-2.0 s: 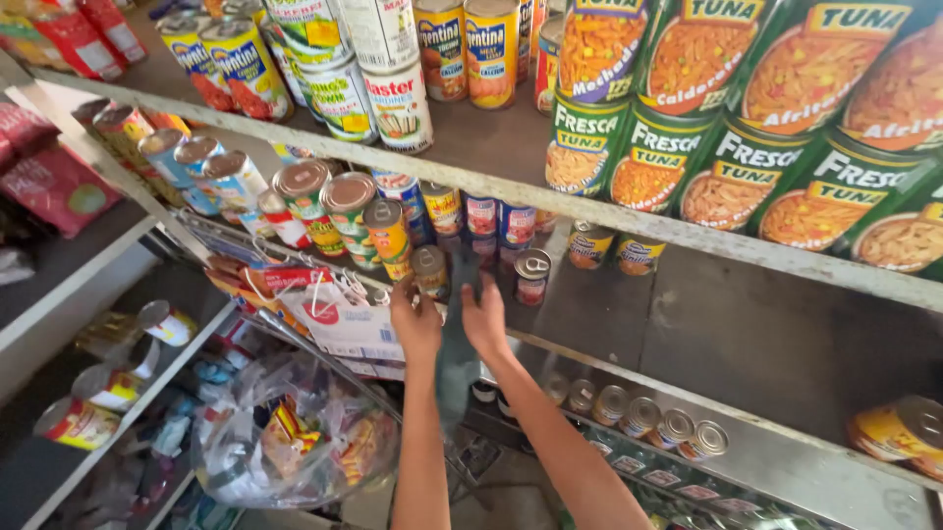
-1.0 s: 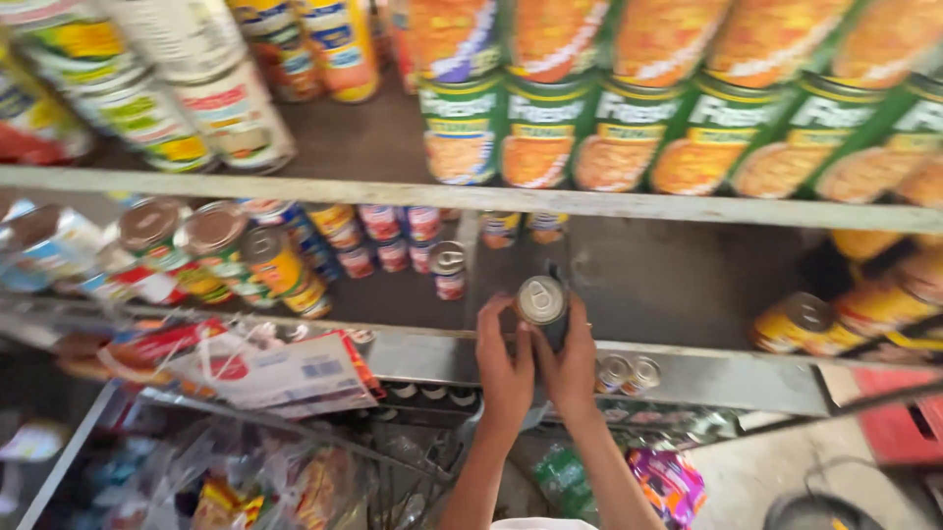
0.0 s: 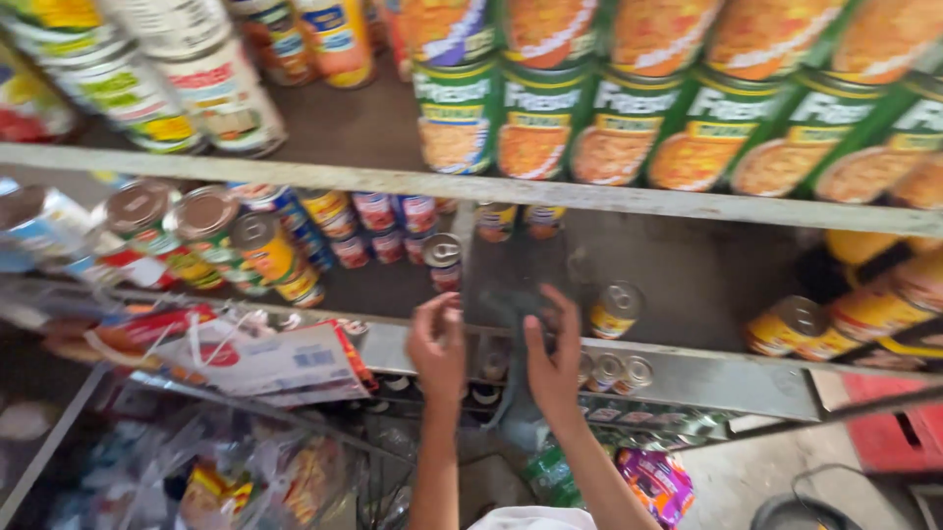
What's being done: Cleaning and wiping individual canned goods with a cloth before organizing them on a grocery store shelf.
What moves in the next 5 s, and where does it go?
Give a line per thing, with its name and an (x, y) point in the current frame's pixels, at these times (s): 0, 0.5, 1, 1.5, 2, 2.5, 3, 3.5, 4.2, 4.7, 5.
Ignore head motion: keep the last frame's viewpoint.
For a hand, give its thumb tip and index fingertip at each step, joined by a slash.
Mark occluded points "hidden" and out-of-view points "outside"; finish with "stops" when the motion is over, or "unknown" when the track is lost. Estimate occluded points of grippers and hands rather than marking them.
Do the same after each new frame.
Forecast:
blue-grey cloth: (519, 375) (353, 370) (380, 396) (519, 444) (581, 432) (583, 413) (607, 403) (624, 413) (713, 441) (635, 483) (643, 465)
yellow Wow Ulam can: (614, 311) (614, 311) (614, 311) (614, 311) (614, 311) (614, 311) (616, 310) (636, 335) (643, 422) (617, 411) (610, 414)
yellow-orange pull-tab can: (262, 246) (262, 246) (271, 256) (498, 270) (584, 270) (591, 272) stops
yellow pull-tab can: (298, 286) (298, 286) (295, 287) (494, 303) (570, 305) (571, 309) stops
left hand: (450, 309)/(451, 296) (259, 273)/(250, 263) (288, 285)/(255, 274) (493, 304)/(472, 278) (575, 305)/(557, 274) (576, 305)/(557, 273) (581, 312)/(554, 274) (623, 374)/(594, 323) (680, 447)/(660, 386) (629, 417)/(633, 381) (636, 417)/(627, 381)
right hand: (528, 321)/(542, 292) (314, 281)/(314, 249) (318, 309)/(314, 257) (510, 341)/(529, 286) (580, 342)/(607, 291) (609, 340)/(632, 321) (598, 322)/(632, 300) (616, 354)/(661, 322) (689, 409)/(715, 385) (655, 478)/(622, 436) (650, 445)/(620, 393)

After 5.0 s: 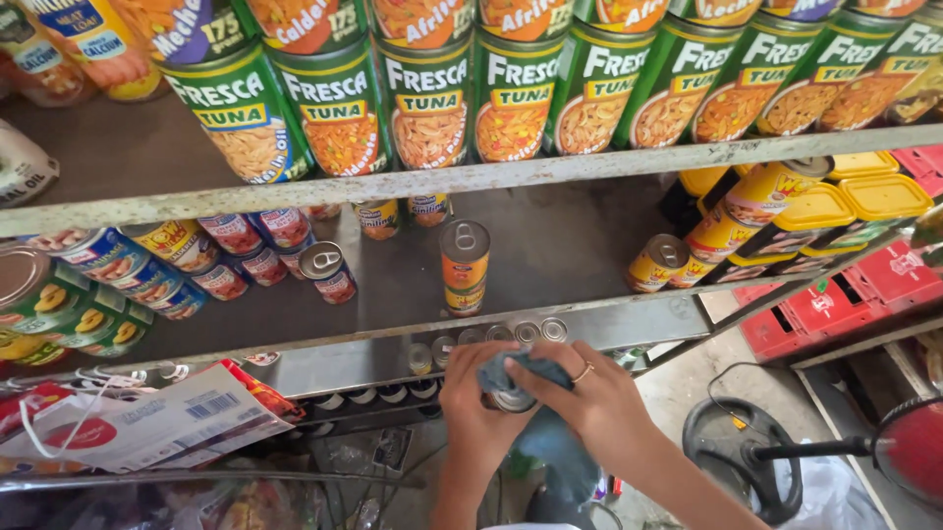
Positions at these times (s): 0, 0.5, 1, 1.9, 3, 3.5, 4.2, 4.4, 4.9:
blue-grey cloth: (545, 427) (524, 432) (512, 422) (533, 432) (557, 393) (547, 435) (560, 419) (541, 434) (551, 426)
yellow Wow Ulam can: (510, 386) (492, 378) (479, 373) (494, 398) (510, 395) (515, 395) (510, 394) stops
left hand: (534, 382)/(516, 350) (507, 379)/(490, 342) (498, 367)/(477, 339) (519, 401)/(500, 357) (539, 389)/(508, 356) (537, 388)/(517, 357) (536, 396)/(511, 354) (534, 391)/(511, 354) (518, 406)/(521, 359)
right hand: (550, 405)/(511, 364) (548, 434)/(507, 405) (526, 427)/(478, 400) (557, 406)/(509, 381) (540, 407)/(547, 386) (518, 385)/(543, 372) (518, 371)/(540, 352) (518, 390)/(530, 369) (549, 388)/(532, 377)

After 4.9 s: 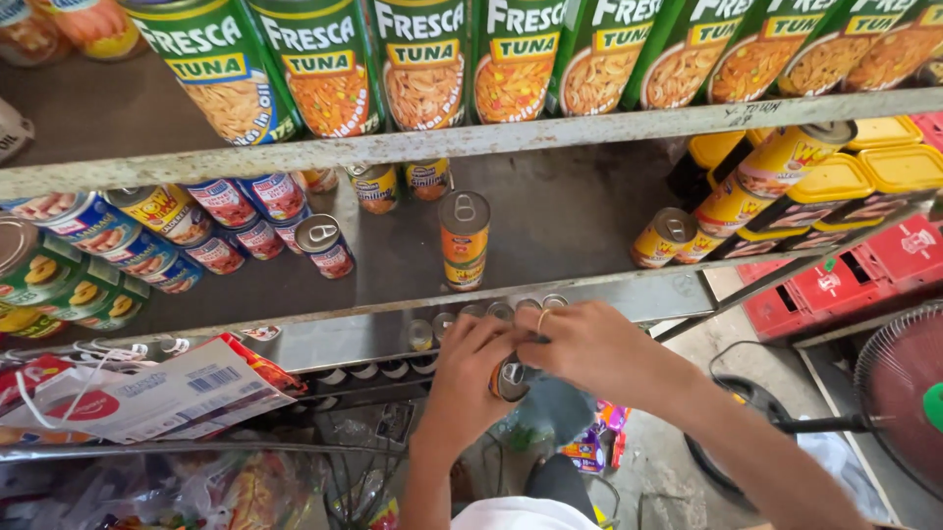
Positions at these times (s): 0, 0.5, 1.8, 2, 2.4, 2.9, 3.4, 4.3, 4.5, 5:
blue-grey cloth: (554, 406) (535, 412) (451, 330) (492, 289) (449, 321) (500, 305) (531, 308) (601, 296) (572, 305) (587, 297)
yellow Wow Ulam can: (508, 378) (509, 358) (472, 319) (475, 334) (480, 316) (522, 286) (538, 304) (572, 327) (568, 306) (573, 324)
left hand: (521, 386)/(525, 339) (542, 384)/(533, 341) (437, 318)/(455, 304) (419, 318)/(465, 295) (435, 318)/(464, 300) (513, 298)/(522, 295) (539, 328)/(532, 297) (527, 320)/(566, 294) (545, 318)/(549, 298) (557, 304)/(565, 286)
right hand: (553, 369)/(537, 357) (539, 393)/(546, 373) (496, 366)/(467, 326) (501, 357)/(506, 287) (487, 376)/(471, 318) (528, 366)/(521, 308) (565, 354)/(556, 296) (620, 316)/(604, 278) (604, 352)/(596, 298) (613, 336)/(609, 281)

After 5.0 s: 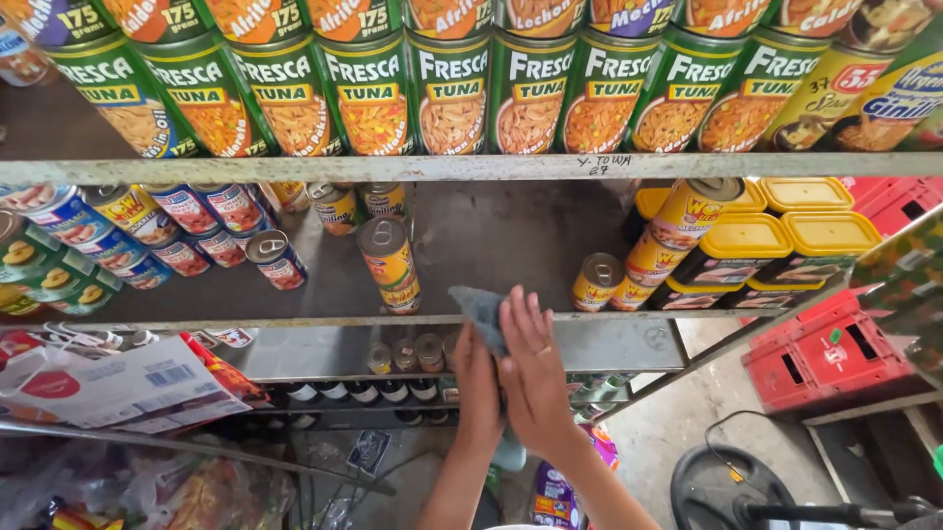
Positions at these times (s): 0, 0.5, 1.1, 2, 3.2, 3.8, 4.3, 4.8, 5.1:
blue-grey cloth: (483, 321) (496, 318) (536, 346) (543, 380) (525, 376) (504, 414) (452, 336) (525, 370) (513, 345)
yellow Wow Ulam can: (497, 350) (501, 354) (514, 348) (489, 325) (483, 337) (461, 331) (479, 337) (501, 361) (498, 349)
left hand: (479, 329)/(495, 313) (481, 329)/(502, 318) (479, 327)/(508, 315) (465, 316)/(501, 314) (453, 333)/(500, 329) (439, 328)/(475, 320) (453, 344)/(474, 323) (463, 340)/(487, 331) (491, 348)/(486, 332)
right hand: (505, 360)/(507, 307) (512, 355)/(516, 303) (543, 325)/(534, 289) (561, 339)/(564, 328) (543, 400)/(495, 370) (522, 383)/(497, 333) (484, 360)/(458, 320) (536, 329)/(530, 299) (518, 365)/(515, 315)

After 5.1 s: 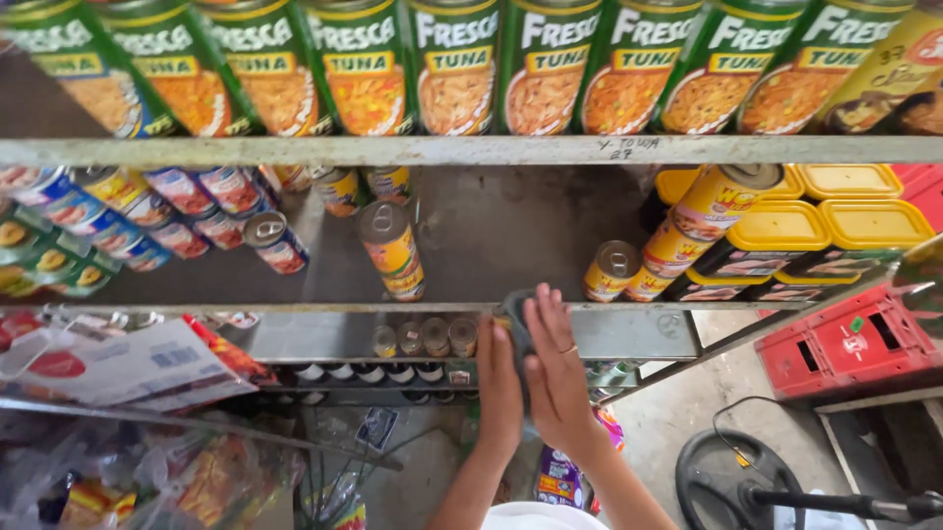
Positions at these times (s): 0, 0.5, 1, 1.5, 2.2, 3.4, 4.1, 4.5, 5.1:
blue-grey cloth: (520, 336) (545, 323) (568, 378) (497, 329) (537, 345) (533, 301) (545, 405) (624, 364) (601, 391)
yellow Wow Ulam can: (504, 336) (542, 355) (541, 372) (483, 339) (509, 344) (518, 313) (536, 329) (609, 303) (629, 236)
left hand: (497, 335)/(492, 318) (560, 356)/(544, 323) (570, 372)/(549, 342) (454, 335)/(483, 321) (462, 317)/(496, 310) (511, 323)/(518, 300) (520, 321)/(532, 303) (601, 327)/(590, 272) (626, 262)/(603, 221)
right hand: (525, 357)/(523, 304) (581, 343)/(556, 333) (611, 361)/(545, 340) (507, 367)/(520, 306) (549, 336)/(531, 316) (547, 333)/(564, 278) (607, 333)/(588, 301) (596, 346)/(608, 310) (628, 310)/(651, 263)

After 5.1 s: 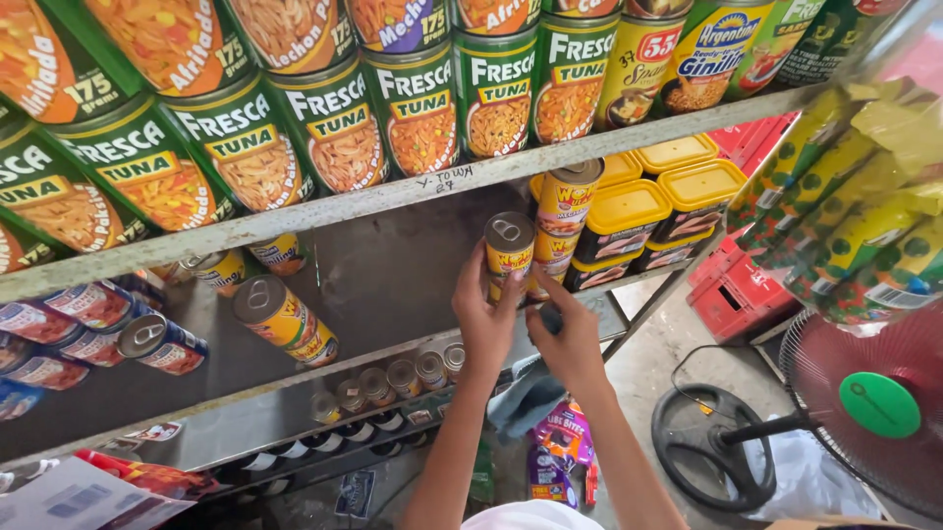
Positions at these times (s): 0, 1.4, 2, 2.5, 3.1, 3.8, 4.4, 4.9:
blue-grey cloth: (526, 395) (527, 415) (455, 418) (371, 394) (381, 364) (440, 425) (459, 419) (480, 393)
yellow-orange pull-tab can: (273, 311) (273, 311) (273, 311) (273, 311) (293, 327) (429, 400) (435, 410) (467, 407)
left hand: (516, 271)/(487, 239) (507, 290)/(490, 264) (436, 384)/(441, 368) (288, 383)/(280, 364) (324, 337)/(254, 319) (455, 399)/(418, 368) (464, 415)/(435, 381) (472, 417)/(451, 382)
right hand: (532, 313)/(539, 265) (522, 336)/(536, 277) (446, 389)/(451, 358) (395, 362)/(390, 351) (409, 336)/(395, 332) (463, 385)/(434, 368) (485, 427)/(450, 416) (500, 401)/(485, 380)

